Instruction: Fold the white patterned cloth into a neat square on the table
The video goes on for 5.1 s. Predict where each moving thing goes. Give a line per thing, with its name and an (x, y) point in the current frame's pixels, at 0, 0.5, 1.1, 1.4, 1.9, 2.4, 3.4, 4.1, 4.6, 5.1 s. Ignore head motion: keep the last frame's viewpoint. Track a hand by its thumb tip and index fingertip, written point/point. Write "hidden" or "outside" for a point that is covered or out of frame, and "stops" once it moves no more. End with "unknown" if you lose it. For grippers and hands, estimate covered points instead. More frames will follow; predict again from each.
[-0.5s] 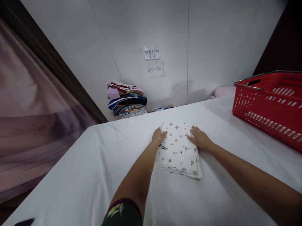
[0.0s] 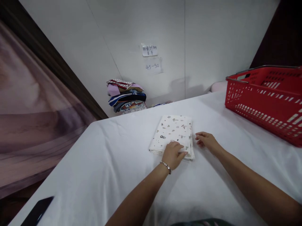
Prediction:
left hand: (186, 153)/(185, 148) (191, 158)/(189, 152) (190, 155)/(190, 155) (190, 156)/(191, 155) (191, 159)/(192, 155) (190, 157)/(190, 155) (190, 158)/(190, 153) (192, 159)/(190, 153) (188, 156)/(189, 149) (187, 157)/(190, 151)
right hand: (196, 135)/(196, 136) (193, 149)/(197, 153) (193, 153)/(196, 158) (193, 154)/(196, 158) (193, 156)/(196, 158) (194, 159)/(197, 161) (193, 154)/(196, 158) (192, 155)/(193, 157) (193, 156)/(197, 161) (191, 155)/(195, 159)

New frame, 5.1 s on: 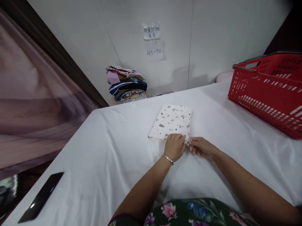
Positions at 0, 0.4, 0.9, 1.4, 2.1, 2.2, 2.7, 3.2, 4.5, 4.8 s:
left hand: (183, 144)/(187, 139) (186, 149)/(187, 140) (181, 140)/(183, 134) (182, 143)/(185, 137) (186, 148)/(186, 144) (187, 148)/(187, 144) (182, 150)/(184, 135) (153, 144)/(152, 135) (156, 138)/(153, 134) (152, 138)/(153, 136)
right hand: (187, 142)/(191, 146) (188, 143)/(192, 146) (186, 144)/(188, 149) (185, 145)/(189, 148) (189, 143)/(186, 145) (189, 141)/(188, 141) (186, 143)/(191, 133) (187, 144)/(186, 139) (186, 144)/(186, 142) (186, 144)/(186, 143)

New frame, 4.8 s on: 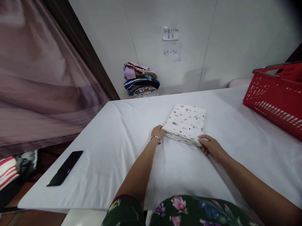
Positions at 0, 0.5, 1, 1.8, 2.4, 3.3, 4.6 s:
left hand: (164, 131)/(165, 129) (165, 131)/(166, 126) (163, 134)/(167, 130) (184, 144)/(184, 133) (184, 145)/(184, 133) (169, 130)/(174, 125) (180, 135)/(182, 134)
right hand: (198, 140)/(198, 139) (198, 140)/(197, 138) (199, 141)/(199, 140) (198, 135)/(195, 132) (187, 129)/(187, 122) unknown

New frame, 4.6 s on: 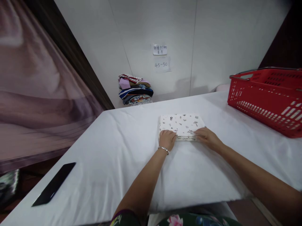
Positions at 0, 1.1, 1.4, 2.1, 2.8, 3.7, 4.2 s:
right hand: (197, 135)/(194, 134) (194, 136)/(190, 137) (193, 138)/(190, 138) (193, 137)/(190, 137) (197, 138)/(194, 133) (209, 138)/(207, 135) (209, 138)/(208, 136)

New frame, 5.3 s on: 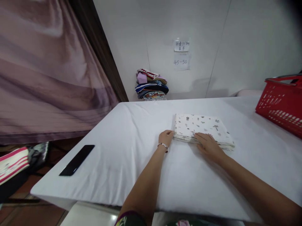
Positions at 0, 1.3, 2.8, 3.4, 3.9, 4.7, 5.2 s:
right hand: (197, 144)/(192, 137) (179, 136)/(176, 136) (178, 136)/(177, 136) (178, 134)/(178, 135) (177, 138)/(177, 136) stops

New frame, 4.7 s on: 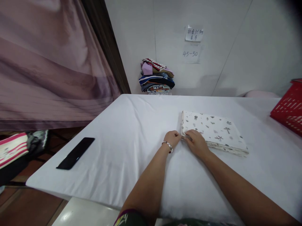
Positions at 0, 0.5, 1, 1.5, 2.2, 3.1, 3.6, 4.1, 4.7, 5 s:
left hand: (180, 137)/(181, 138) (181, 135)/(181, 137) (183, 137)/(182, 139) (182, 138)/(181, 140) (183, 133)/(180, 139) (182, 132)/(180, 130) (181, 134)/(184, 133) stops
right hand: (185, 137)/(184, 135) (185, 137)/(185, 135) (186, 136)/(186, 135) (186, 137)/(184, 134) (193, 141)/(188, 136) (246, 149)/(239, 145) (235, 150)/(231, 143) (188, 124)/(185, 118) (181, 119)/(181, 114) (190, 120)/(190, 114)

